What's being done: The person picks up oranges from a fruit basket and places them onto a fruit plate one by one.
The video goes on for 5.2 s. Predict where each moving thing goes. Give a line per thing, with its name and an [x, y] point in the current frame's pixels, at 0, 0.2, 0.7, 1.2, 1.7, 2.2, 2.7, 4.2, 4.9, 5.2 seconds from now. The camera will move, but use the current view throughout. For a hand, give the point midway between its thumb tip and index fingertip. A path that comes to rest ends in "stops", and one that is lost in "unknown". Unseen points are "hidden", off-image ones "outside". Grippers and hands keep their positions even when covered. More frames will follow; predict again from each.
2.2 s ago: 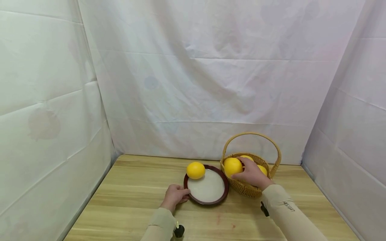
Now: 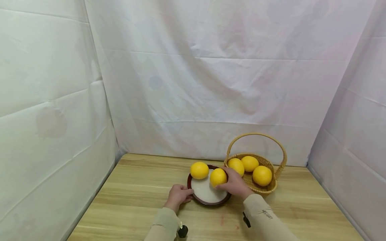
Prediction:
right hand: [218, 178] [216, 179] [216, 177] [217, 175] [217, 173] [217, 172] [216, 171] [220, 171] [226, 170] [229, 171]

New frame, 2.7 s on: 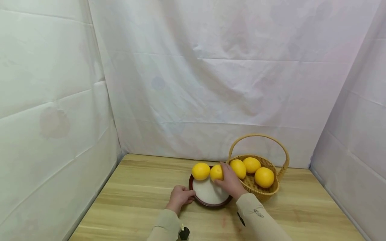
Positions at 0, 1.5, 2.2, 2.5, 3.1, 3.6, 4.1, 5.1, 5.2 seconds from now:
right hand: [217, 172] [222, 172] [228, 171] [230, 172] [235, 173] [239, 173] [243, 174] [252, 173] [254, 173]

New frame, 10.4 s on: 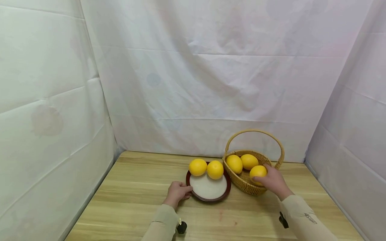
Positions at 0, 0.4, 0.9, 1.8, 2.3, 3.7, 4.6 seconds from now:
yellow orange: [259, 175] [258, 176] [258, 177] [254, 177] [250, 178] [239, 181] [233, 183]
right hand: [260, 173] [260, 173] [260, 173] [255, 174] [250, 175] [238, 178] [231, 181]

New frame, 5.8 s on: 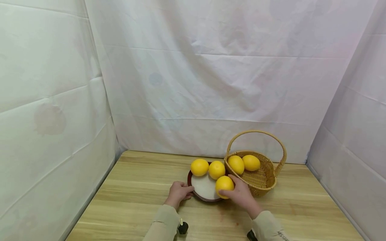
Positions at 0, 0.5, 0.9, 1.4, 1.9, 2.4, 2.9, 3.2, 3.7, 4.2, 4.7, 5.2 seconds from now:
right hand: [225, 184] [223, 184] [223, 184] [223, 183] [224, 183] [224, 183] [225, 183] [226, 183] [229, 182] [232, 181] [234, 180] [235, 179]

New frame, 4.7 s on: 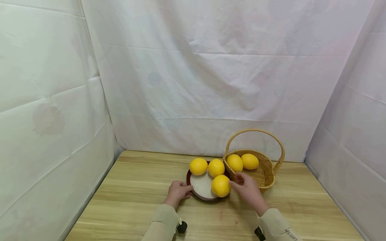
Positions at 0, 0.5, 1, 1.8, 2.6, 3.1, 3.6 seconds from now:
right hand: [233, 179] [234, 178] [233, 177] [233, 176] [233, 174] [233, 171] [238, 165]

